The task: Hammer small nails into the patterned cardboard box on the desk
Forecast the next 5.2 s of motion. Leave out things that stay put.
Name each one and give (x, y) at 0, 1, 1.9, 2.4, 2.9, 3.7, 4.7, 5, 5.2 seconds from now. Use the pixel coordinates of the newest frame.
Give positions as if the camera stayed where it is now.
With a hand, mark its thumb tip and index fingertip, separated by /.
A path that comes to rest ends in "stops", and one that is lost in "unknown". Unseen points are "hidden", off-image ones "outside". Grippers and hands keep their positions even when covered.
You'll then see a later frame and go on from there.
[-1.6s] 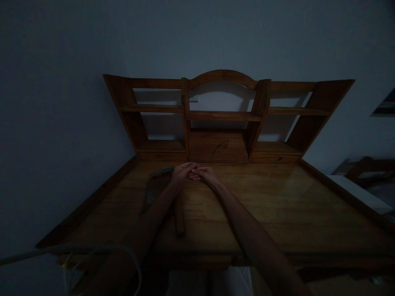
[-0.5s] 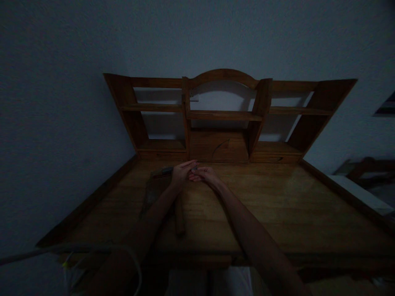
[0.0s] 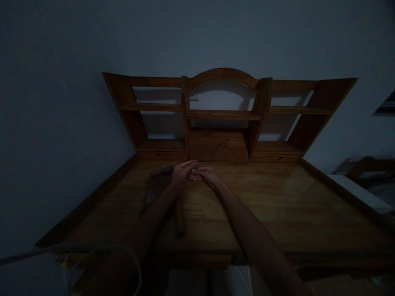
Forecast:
bunch of small nails: (194, 169) (196, 173) (193, 170) (193, 170) (194, 169) (204, 162) (198, 163) stops
left hand: (195, 163)/(196, 161) (196, 164)/(197, 163) (194, 162)/(194, 161) (195, 163)/(195, 162) (196, 164)/(196, 162) (192, 177)/(191, 178) (195, 164)/(193, 162) stops
right hand: (193, 171)/(191, 173) (196, 165)/(192, 173) (193, 168)/(192, 169) (192, 171)/(192, 172) (193, 171)/(193, 172) (202, 163)/(202, 164) (197, 166)/(196, 165) stops

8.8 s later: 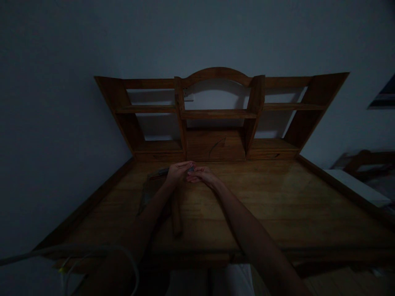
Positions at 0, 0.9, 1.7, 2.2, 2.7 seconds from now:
bunch of small nails: (191, 169) (190, 168) (195, 163) stops
left hand: (193, 165)/(194, 163) (191, 163)/(192, 162) (185, 156)/(193, 158) (188, 159)/(193, 162) (190, 170)/(191, 171)
right hand: (190, 174)/(189, 174) (189, 173)/(188, 173) (195, 167)/(193, 168) (197, 165)/(194, 165) (197, 163)/(195, 168)

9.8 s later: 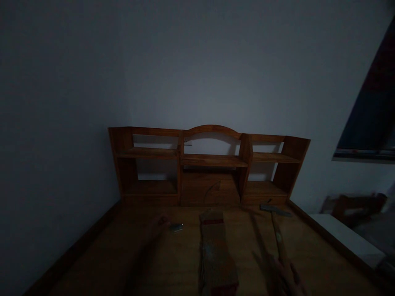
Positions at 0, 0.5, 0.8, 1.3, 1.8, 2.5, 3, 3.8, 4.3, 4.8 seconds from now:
wooden-handled hammer: hidden (284, 243) (283, 244) (281, 246) (278, 245) (278, 246) (263, 244) (237, 240) (236, 238) (245, 219)
single small nail: hidden hidden (184, 212) (208, 215) (209, 214) (209, 216) (211, 215) (209, 223) stops
left hand: (174, 221)/(170, 221) (178, 220)/(175, 223) (185, 214)/(184, 214) (204, 220)/(205, 217) (206, 220)/(206, 219) (207, 222)/(208, 221) (208, 222)/(207, 220) (208, 223)/(197, 202) (209, 224)/(197, 202) (209, 224)/(202, 204)

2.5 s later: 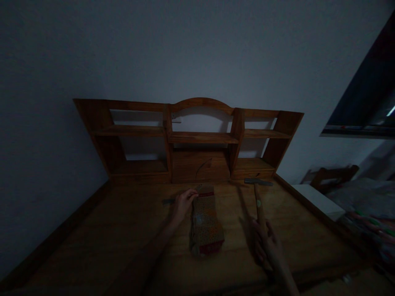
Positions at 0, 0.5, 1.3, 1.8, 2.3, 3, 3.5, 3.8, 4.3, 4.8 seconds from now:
wooden-handled hammer: (260, 211) (247, 210) (224, 208) (222, 207) (232, 190) (227, 196) (227, 196) (224, 202) (238, 175) hidden
left hand: (197, 195)/(198, 195) (198, 196)/(198, 194) (198, 197)/(187, 178) (199, 197)/(187, 178) (199, 197)/(192, 181) (199, 196)/(197, 195) (199, 197)/(197, 196) (199, 197)/(198, 196) (195, 192)/(194, 189) (191, 197)/(203, 193)

